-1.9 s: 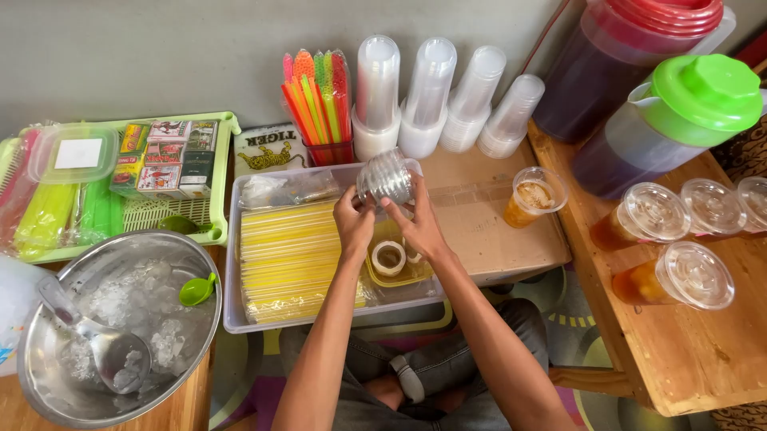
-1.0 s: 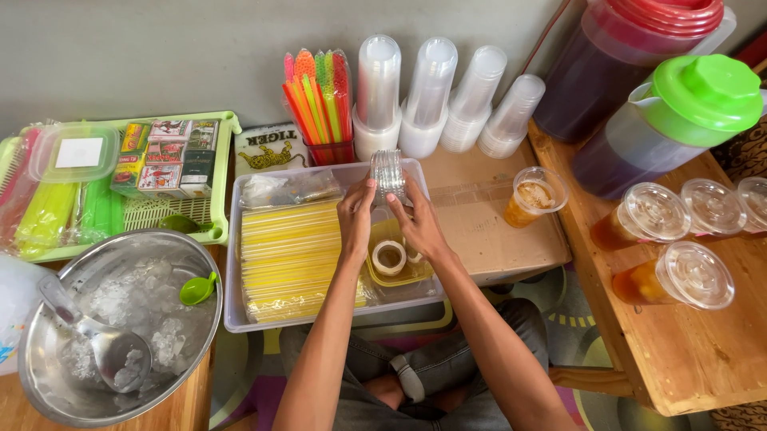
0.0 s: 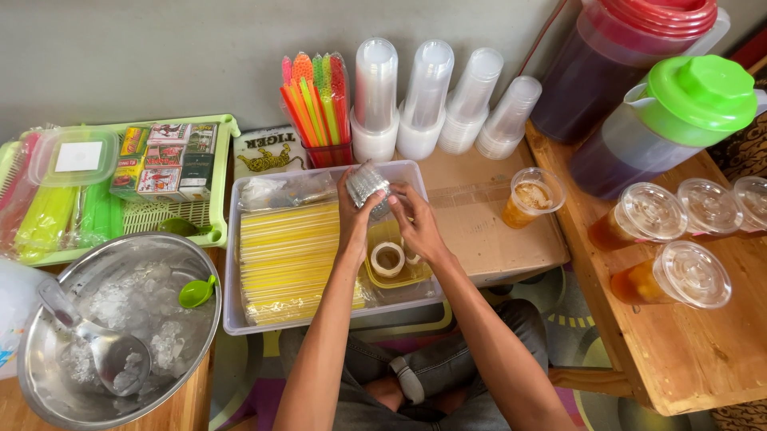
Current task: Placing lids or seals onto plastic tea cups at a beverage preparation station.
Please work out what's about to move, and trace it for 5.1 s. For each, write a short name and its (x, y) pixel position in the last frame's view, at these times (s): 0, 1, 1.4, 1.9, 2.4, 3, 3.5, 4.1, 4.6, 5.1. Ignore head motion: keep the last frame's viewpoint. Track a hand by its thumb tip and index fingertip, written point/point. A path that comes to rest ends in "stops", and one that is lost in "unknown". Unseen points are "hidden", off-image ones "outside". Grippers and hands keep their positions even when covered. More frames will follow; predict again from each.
stack of clear plastic lids: (368, 187) (379, 180) (377, 176) (372, 183) (376, 184) (382, 181) (384, 176) (386, 178) (368, 184) (385, 199)
left hand: (383, 186)/(349, 165) (386, 198)/(357, 159) (381, 196)/(356, 161) (373, 187)/(350, 163) (381, 200)/(366, 164) (380, 185)/(360, 160) (392, 186)/(354, 151) (400, 200)/(373, 160) (369, 198)/(361, 161) (389, 207)/(387, 183)
right hand: (386, 197)/(380, 189) (405, 190)/(403, 169) (390, 200)/(391, 184) (399, 195)/(397, 193) (389, 202)/(397, 208) (404, 192)/(407, 170) (401, 190)/(397, 174) (403, 192)/(401, 181) (406, 193)/(409, 187) (417, 200)/(440, 156)

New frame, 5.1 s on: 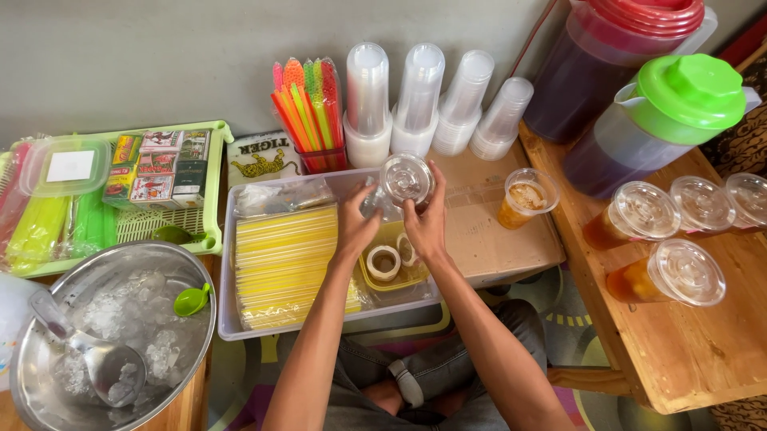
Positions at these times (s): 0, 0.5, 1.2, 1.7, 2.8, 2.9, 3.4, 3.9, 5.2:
clear plastic lid: (406, 180) (389, 189) (375, 196) (377, 197) (379, 188) (379, 188) (379, 190) (375, 194) (377, 185)
left hand: (383, 209)/(381, 185) (383, 186)/(375, 170) (359, 180)/(357, 170) (364, 184)/(363, 183) (369, 188)/(367, 187) (370, 185)/(367, 186) (370, 186)/(367, 187) (368, 187)/(362, 189) (353, 185)/(359, 180)
right hand: (410, 201)/(432, 157) (401, 206)/(402, 178) (385, 201)/(393, 200) (384, 191)/(386, 183) (380, 195)/(389, 188) (382, 191)/(389, 188) (383, 190)/(388, 190) (385, 188)/(387, 185) (382, 208)/(382, 191)

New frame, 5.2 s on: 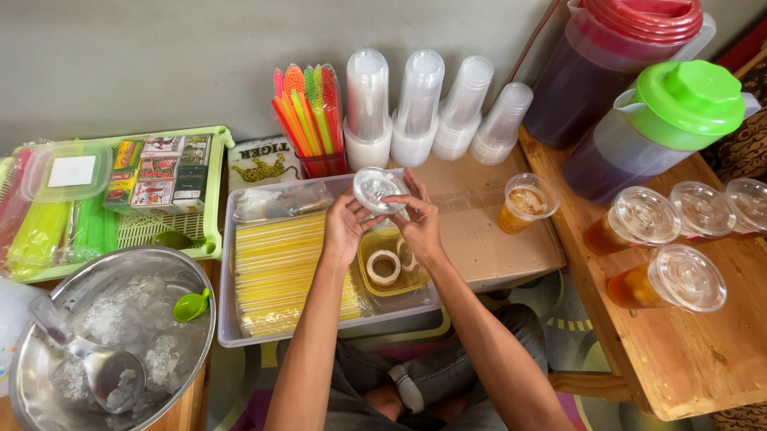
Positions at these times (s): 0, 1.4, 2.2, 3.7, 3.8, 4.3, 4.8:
clear plastic lid: (379, 190) (385, 208) (394, 201) (390, 181) (391, 182) (394, 181) (388, 195)
left hand: (355, 190)/(361, 185) (383, 196)/(381, 196) (379, 200)/(377, 198) (365, 198)/(365, 192) (378, 209)/(372, 194) (378, 205)/(375, 193) (387, 207)/(382, 206)
right hand: (384, 212)/(383, 196) (388, 197)/(388, 196) (401, 187)/(403, 197) (399, 191)/(398, 190) (399, 187)/(397, 187) (400, 189)/(401, 177) (386, 206)/(400, 182)

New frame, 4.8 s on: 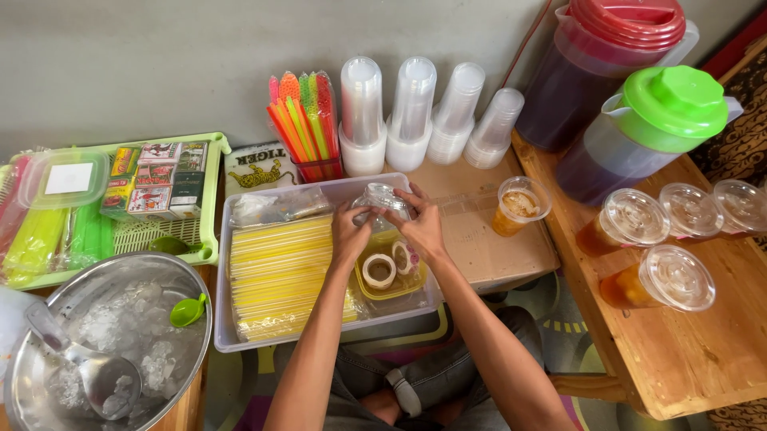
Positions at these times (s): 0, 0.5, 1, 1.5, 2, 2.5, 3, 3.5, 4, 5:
clear plastic lid: (381, 199) (358, 201) (352, 187) (357, 194) (357, 193) (363, 193) (364, 189) (354, 186) (356, 191) (359, 192)
clear plastic lid: hidden (396, 192) (407, 187) (372, 216) hidden hidden hidden hidden hidden hidden
left hand: (380, 212)/(376, 210) (363, 213)/(350, 192) (337, 199)/(323, 182) (338, 200)/(338, 196) (338, 199)/(338, 201) (348, 198)/(349, 197) (363, 188)/(346, 173) (365, 180)/(336, 167) (364, 189)/(347, 173) (363, 195)/(342, 176)
right hand: (379, 210)/(393, 186) (403, 213)/(409, 187) (416, 191)/(427, 173) (379, 210)/(378, 196) (376, 210)/(380, 184) (373, 203)/(388, 165) (364, 208)/(372, 201) (362, 211)/(362, 204) (360, 214)/(361, 209) (364, 214)/(373, 213)

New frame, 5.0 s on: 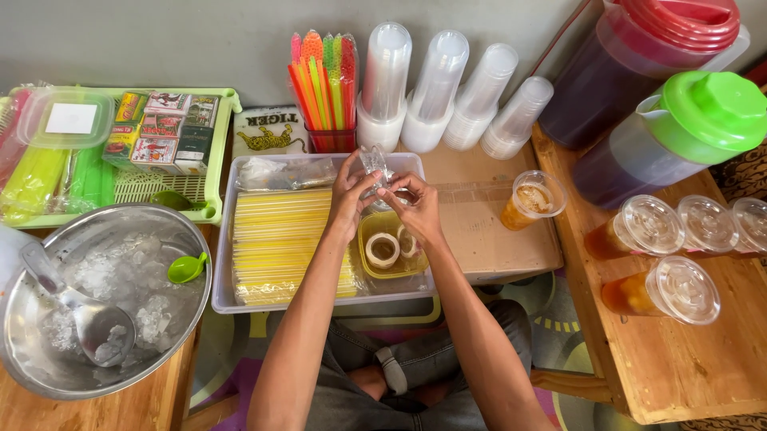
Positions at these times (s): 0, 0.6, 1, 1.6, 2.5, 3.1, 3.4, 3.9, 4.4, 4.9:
clear plastic lid: (375, 168) (379, 168) (398, 155) (426, 148) (428, 156) (427, 157) (426, 157) (418, 152) (400, 164) (385, 170)
left hand: (379, 171)/(358, 149) (384, 175)/(356, 146) (390, 173)/(350, 139) (392, 204)/(400, 191) (394, 198)/(372, 189) (396, 195)/(376, 187) (394, 194)/(374, 188) (388, 198)/(384, 178) (371, 170)/(378, 162) (369, 170)/(367, 164)
right hand: (378, 190)/(387, 191) (385, 186)/(387, 182) (401, 173)/(400, 172) (440, 171)/(441, 164) (436, 170)/(436, 164) (434, 169)/(434, 163) (434, 170)/(433, 164) (436, 171)/(436, 160) (429, 173)/(427, 157) (411, 175)/(406, 170)

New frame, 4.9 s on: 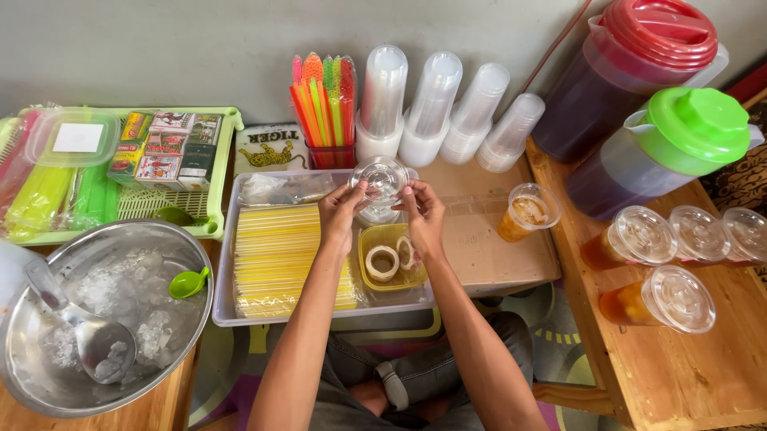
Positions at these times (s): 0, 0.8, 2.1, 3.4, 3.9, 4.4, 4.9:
left hand: (367, 183)/(365, 178) (362, 177)/(354, 171) (379, 195)/(375, 191) (362, 181)/(359, 177) (377, 188)/(366, 171) (379, 185)/(378, 184) (367, 184)/(370, 181)
right hand: (408, 187)/(403, 183) (385, 198)/(390, 194) (386, 197)/(394, 187) (399, 189)/(397, 187) (404, 192)/(399, 190) (401, 192)/(397, 193) (411, 188)/(404, 186)

